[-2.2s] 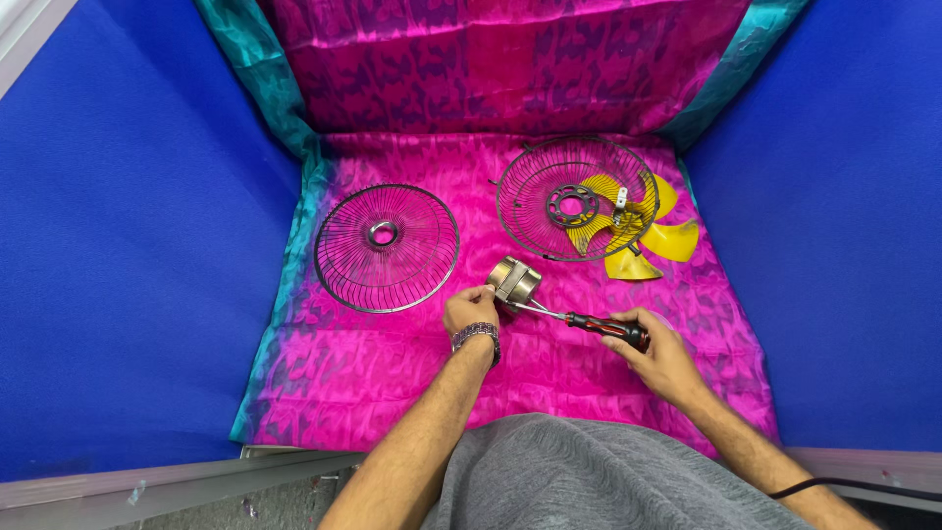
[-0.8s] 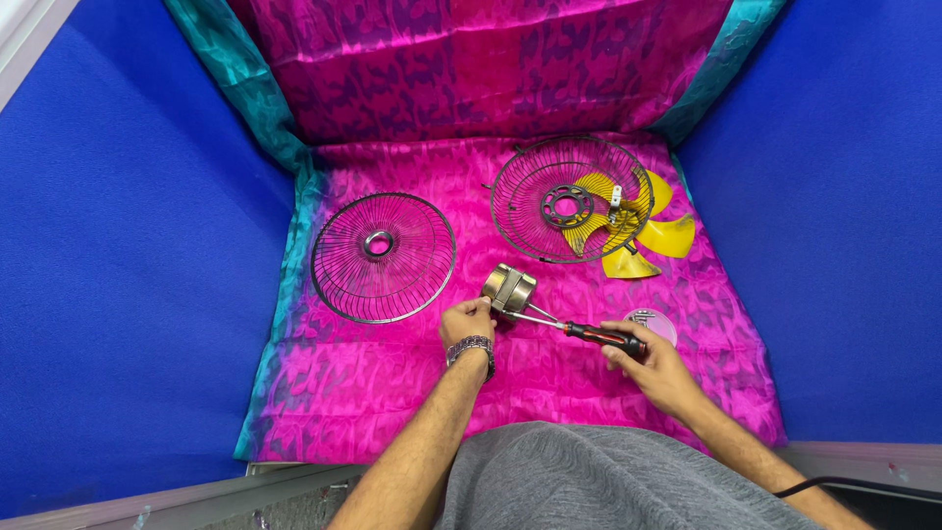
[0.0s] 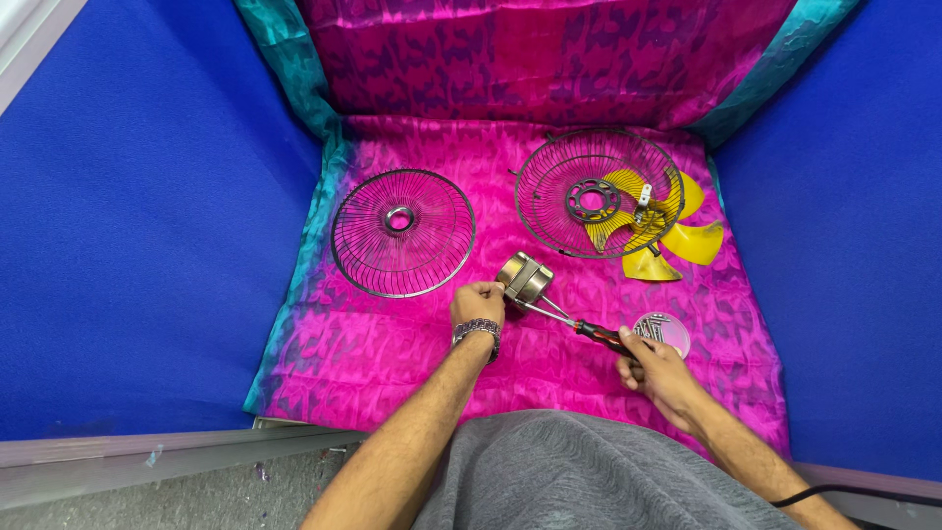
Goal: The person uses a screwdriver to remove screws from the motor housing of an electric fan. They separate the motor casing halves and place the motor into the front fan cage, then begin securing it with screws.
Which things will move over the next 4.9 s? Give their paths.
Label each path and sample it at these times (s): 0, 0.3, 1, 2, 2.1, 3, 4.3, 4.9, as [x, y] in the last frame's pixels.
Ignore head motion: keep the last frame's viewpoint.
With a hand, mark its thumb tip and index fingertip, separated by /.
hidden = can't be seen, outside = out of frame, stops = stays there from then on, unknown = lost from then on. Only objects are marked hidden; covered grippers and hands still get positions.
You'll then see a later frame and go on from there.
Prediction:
screwdriver with black and red handle: [592, 331] [592, 329] [600, 320] [622, 324] [624, 325] [595, 340] [592, 344] [602, 348]
left hand: [500, 286]/[498, 289] [500, 285]/[498, 290] [504, 288]/[505, 289] [461, 286]/[468, 295] [460, 289]/[469, 298] [500, 285]/[496, 274] [505, 296]/[502, 287] [509, 293]/[506, 286]
right hand: [624, 332]/[614, 351] [611, 354]/[610, 332] [623, 340]/[626, 319] [641, 352]/[648, 333] [643, 354]/[649, 335] [613, 364]/[615, 349] [616, 365]/[612, 360] [629, 369]/[623, 359]

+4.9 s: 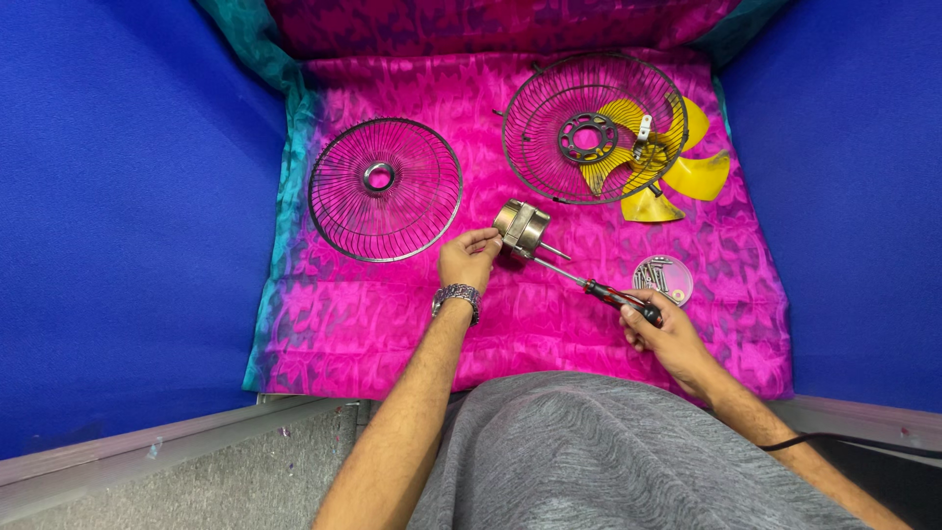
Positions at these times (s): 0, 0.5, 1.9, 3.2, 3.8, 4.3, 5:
screwdriver with black and red handle: [598, 290] [600, 285] [596, 282] [594, 282] [596, 282] [601, 274] [603, 264]
right hand: [625, 310]/[620, 300] [625, 307]/[620, 295] [622, 299]/[614, 294] [627, 275]/[631, 297] [637, 287]/[626, 299] [643, 288]/[648, 281] [647, 269]/[643, 276]

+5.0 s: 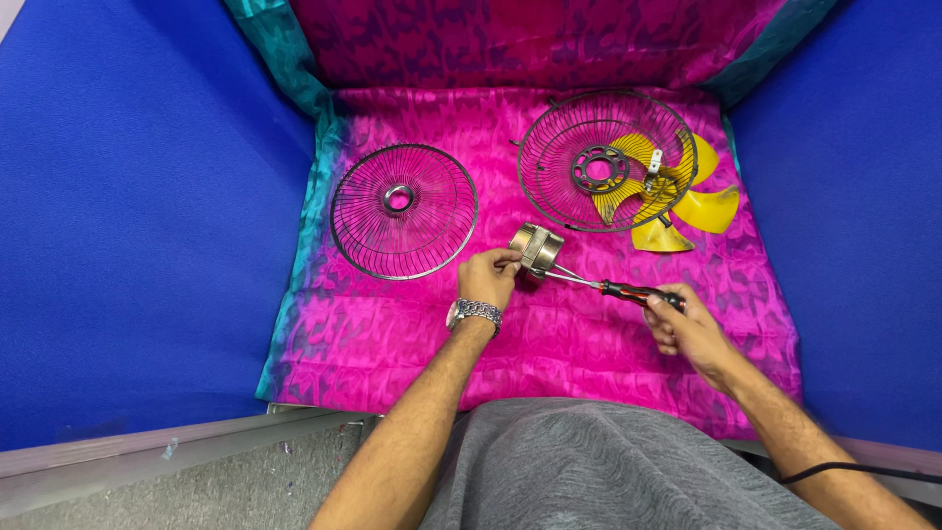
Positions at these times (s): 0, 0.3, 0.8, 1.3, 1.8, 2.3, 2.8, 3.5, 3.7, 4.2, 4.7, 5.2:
right hand: [658, 296]/[654, 303] [653, 292]/[640, 304] [651, 294]/[656, 269] [658, 282]/[651, 295] [652, 289]/[654, 312] [649, 302]/[652, 304] [654, 288]/[659, 296] [657, 276]/[659, 298] [658, 291]/[664, 277] [649, 274]/[657, 300] [659, 282]/[658, 271] [663, 277]/[652, 272]

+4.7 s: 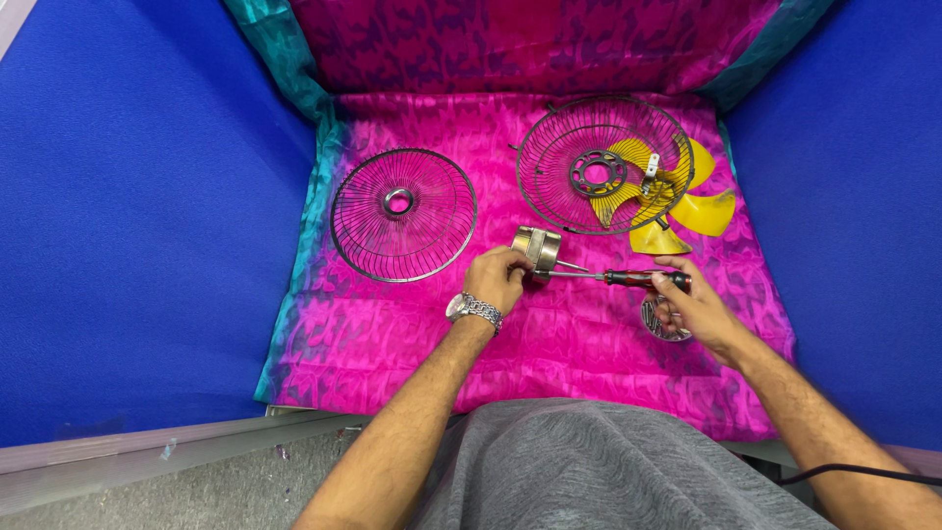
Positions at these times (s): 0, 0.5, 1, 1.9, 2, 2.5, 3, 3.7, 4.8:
right hand: [662, 283]/[661, 272] [666, 277]/[654, 273] [657, 298]/[655, 272] [656, 304]/[647, 275] [653, 304]/[647, 278] [663, 278]/[653, 286] [660, 293]/[653, 268] [657, 299]/[651, 275] [685, 284]/[671, 282]

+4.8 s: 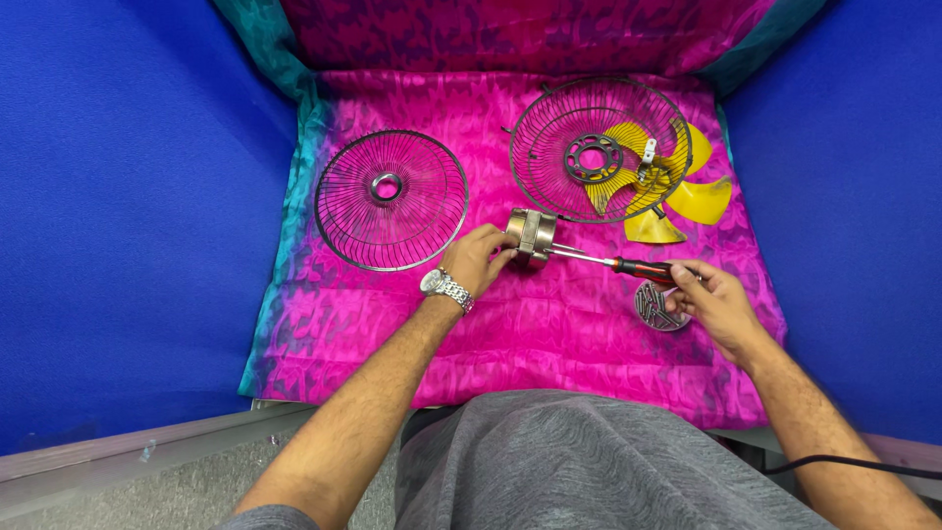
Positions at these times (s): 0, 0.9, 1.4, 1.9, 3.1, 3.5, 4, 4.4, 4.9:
left hand: [514, 252]/[512, 241] [514, 253]/[512, 243] [515, 259]/[513, 232] [516, 256]/[518, 243] [511, 266]/[518, 256] [514, 262]/[516, 253] [516, 262]/[516, 254] [520, 259]/[518, 249] [516, 260]/[537, 199]
right hand: [678, 271]/[665, 270] [669, 263]/[655, 274] [670, 263]/[655, 270] [661, 276]/[659, 259] [665, 245]/[661, 265] [663, 239]/[678, 273] [667, 253]/[668, 268] [670, 252]/[664, 254] [663, 267]/[654, 243]

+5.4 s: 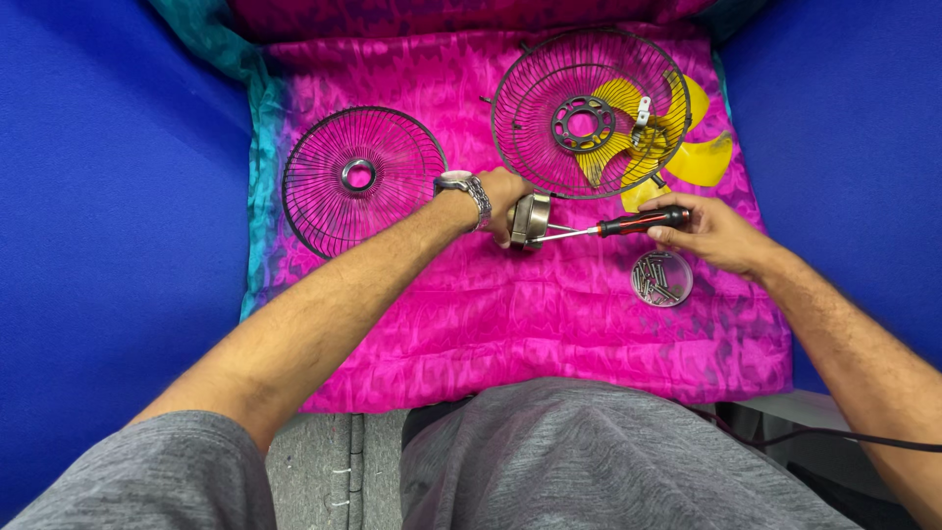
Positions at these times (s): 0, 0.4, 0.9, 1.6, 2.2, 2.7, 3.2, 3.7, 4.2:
left hand: [502, 248]/[523, 205] [504, 247]/[525, 198] [503, 247]/[522, 201] [504, 247]/[526, 199] [503, 247]/[518, 195] [504, 245]/[518, 197] [503, 245]/[517, 188] stops
right hand: [654, 235]/[642, 214] [658, 232]/[652, 241] [657, 220]/[659, 231] [647, 205]/[662, 239] [664, 210]/[661, 198] [646, 195]/[654, 220] [649, 207]/[645, 193] [641, 206]/[659, 236] [647, 194]/[658, 231]

